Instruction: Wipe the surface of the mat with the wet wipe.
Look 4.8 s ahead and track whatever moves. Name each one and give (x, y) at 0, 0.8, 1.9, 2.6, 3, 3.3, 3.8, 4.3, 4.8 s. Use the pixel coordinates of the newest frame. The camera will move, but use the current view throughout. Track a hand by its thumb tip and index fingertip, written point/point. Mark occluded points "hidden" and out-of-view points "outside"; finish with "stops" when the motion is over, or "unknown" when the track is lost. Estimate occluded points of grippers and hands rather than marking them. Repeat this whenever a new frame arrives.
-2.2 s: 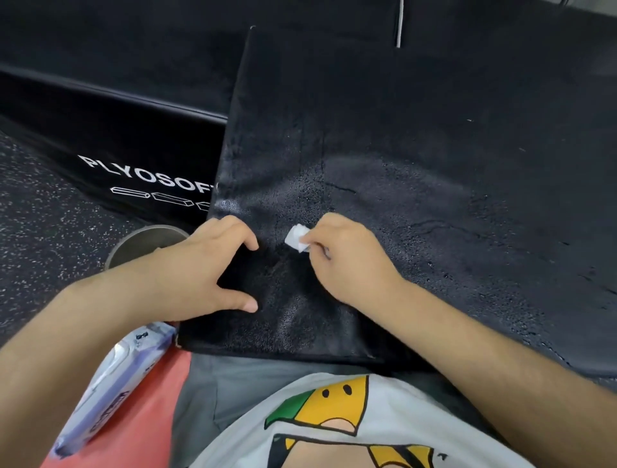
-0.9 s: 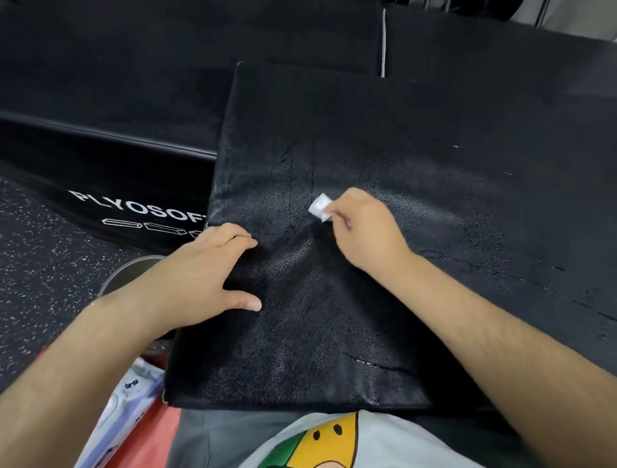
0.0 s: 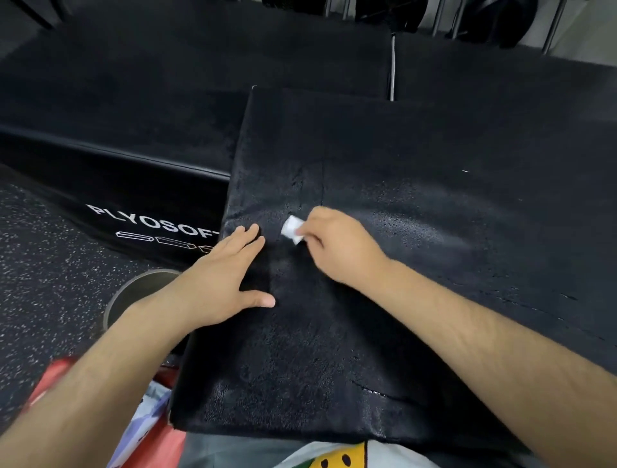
folded white wet wipe: (293, 229) (282, 194) (303, 166) (290, 166) (302, 152) (299, 151) (312, 115) (292, 111) (293, 90)
left hand: (277, 298)/(264, 228) (279, 263)/(264, 224) (286, 209)/(285, 155) (283, 209)/(281, 142) (283, 209)/(283, 142) (286, 211)/(286, 147) (285, 213)/(287, 148) (298, 179)/(284, 123) (296, 180)/(286, 123)
right hand: (312, 233)/(300, 238) (295, 203)/(282, 208) (326, 180)/(310, 178) (309, 171)/(295, 175) (321, 157)/(307, 161) (318, 160)/(303, 163) (328, 118)/(315, 118) (307, 113)/(295, 113) (305, 97)/(295, 94)

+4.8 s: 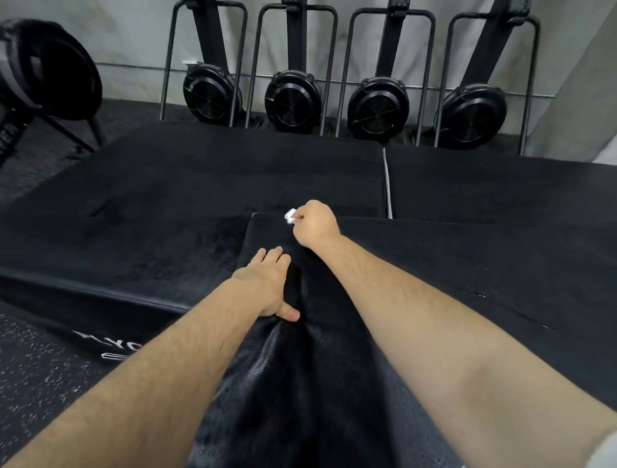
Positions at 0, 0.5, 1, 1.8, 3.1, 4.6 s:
folded white wet wipe: (291, 216) (336, 218) (349, 224) (336, 263) (350, 308) (372, 388)
left hand: (295, 318)/(285, 252) (297, 319)/(288, 256) (330, 310)/(319, 256) (328, 308)/(321, 255) (327, 321)/(334, 281) (337, 395)/(346, 331)
right hand: (304, 223)/(293, 219) (347, 225)/(338, 223) (360, 232)/(348, 230) (353, 270)/(338, 270) (369, 321)/(352, 320) (396, 397)/(376, 399)

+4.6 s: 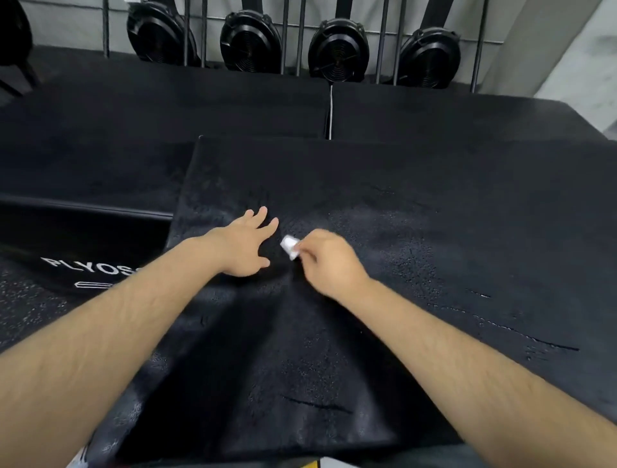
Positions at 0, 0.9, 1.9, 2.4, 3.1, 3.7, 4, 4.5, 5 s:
folded white wet wipe: (290, 247) (264, 299) (269, 306) (285, 307) (260, 336) (301, 341) (294, 396) (292, 423) (258, 435)
left hand: (266, 258)/(275, 216) (258, 284)/(275, 237) (253, 266)/(275, 227) (261, 291)/(281, 260) (260, 291)/(283, 262) (261, 292)/(287, 266) (269, 354)/(300, 317) (266, 359)/(302, 321) (266, 359)/(302, 322)
right hand: (307, 251)/(294, 256) (279, 302)/(267, 310) (289, 311)/(273, 316) (305, 312)/(289, 318) (279, 348)/(260, 351) (322, 347)/(306, 349) (317, 396)/(299, 403) (309, 414)/(303, 421) (274, 424)/(267, 430)

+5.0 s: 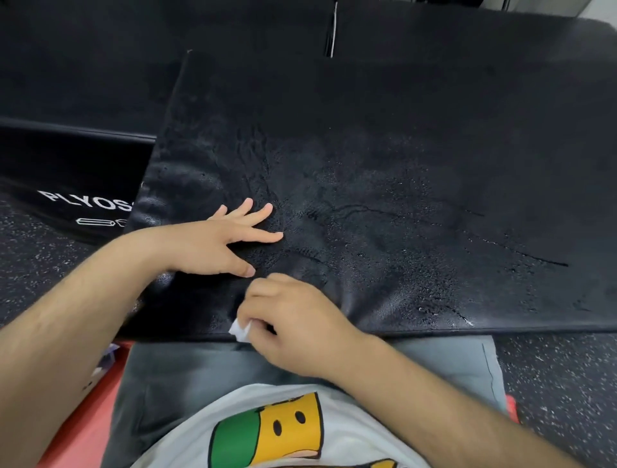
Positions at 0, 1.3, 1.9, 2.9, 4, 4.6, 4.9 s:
folded white wet wipe: (241, 330) (324, 297) (320, 297) (296, 262) (303, 201) (323, 193) (317, 201)
left hand: (253, 271)/(289, 238) (276, 310)/(315, 239) (283, 311)/(293, 273) (270, 246)/(272, 227) (294, 236)/(296, 191) (298, 241)/(294, 180) (302, 240)/(299, 180)
right hand: (256, 320)/(250, 328) (336, 300)/(337, 306) (331, 298)/(319, 299) (309, 267)/(300, 272) (315, 204)/(303, 205) (334, 195)/(325, 199) (329, 203)/(318, 209)

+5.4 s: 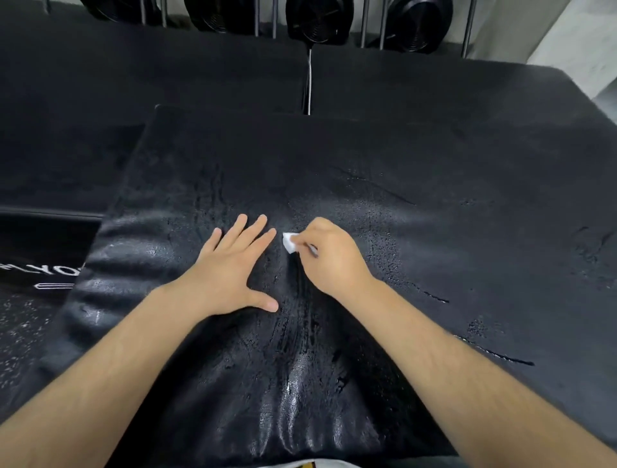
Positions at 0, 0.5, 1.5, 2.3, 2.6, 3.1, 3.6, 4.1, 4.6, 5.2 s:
folded white wet wipe: (291, 242) (297, 267) (295, 209) (297, 217) (323, 193) (309, 194) (289, 185) (319, 169) (330, 152) (300, 162)
left hand: (281, 306)/(272, 223) (280, 303)/(275, 225) (292, 263)/(281, 192) (301, 240)/(286, 190) (307, 235)/(294, 170) (309, 235)/(292, 170) (307, 234)/(284, 162) (306, 235)/(287, 166) (307, 209)/(292, 143) (305, 211)/(291, 147)
right hand: (304, 242)/(296, 246) (310, 273)/(303, 277) (307, 207)/(296, 211) (315, 221)/(299, 219) (338, 199)/(325, 198) (324, 198)/(313, 196) (304, 188)/(292, 190) (333, 170)/(322, 171) (343, 154)/(333, 155) (313, 170)/(300, 171)

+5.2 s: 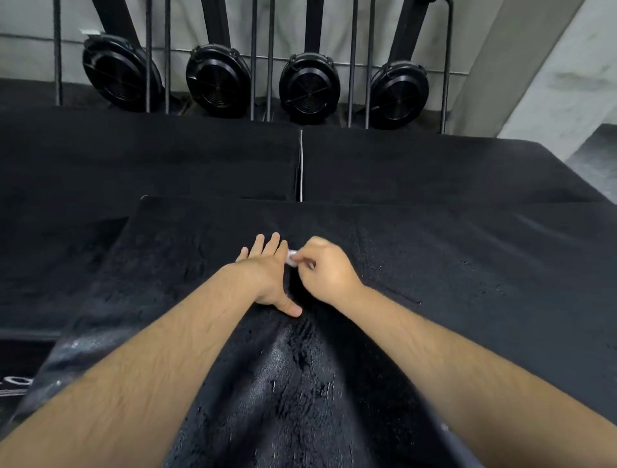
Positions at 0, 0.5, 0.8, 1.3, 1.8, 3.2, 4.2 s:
folded white wet wipe: (292, 258) (306, 253) (300, 233) (293, 218) (311, 221) (340, 220) (339, 280)
left hand: (298, 314)/(282, 239) (307, 283)/(288, 221) (306, 285)/(290, 222) (307, 286)/(292, 222) (307, 286)/(293, 223) (333, 300)/(324, 240) (333, 300)/(321, 242)
right hand: (306, 266)/(292, 266) (323, 258)/(310, 257) (315, 236)/(303, 234) (309, 220)/(298, 221) (325, 221)/(315, 221) (356, 225)/(343, 220) (355, 287)/(344, 287)

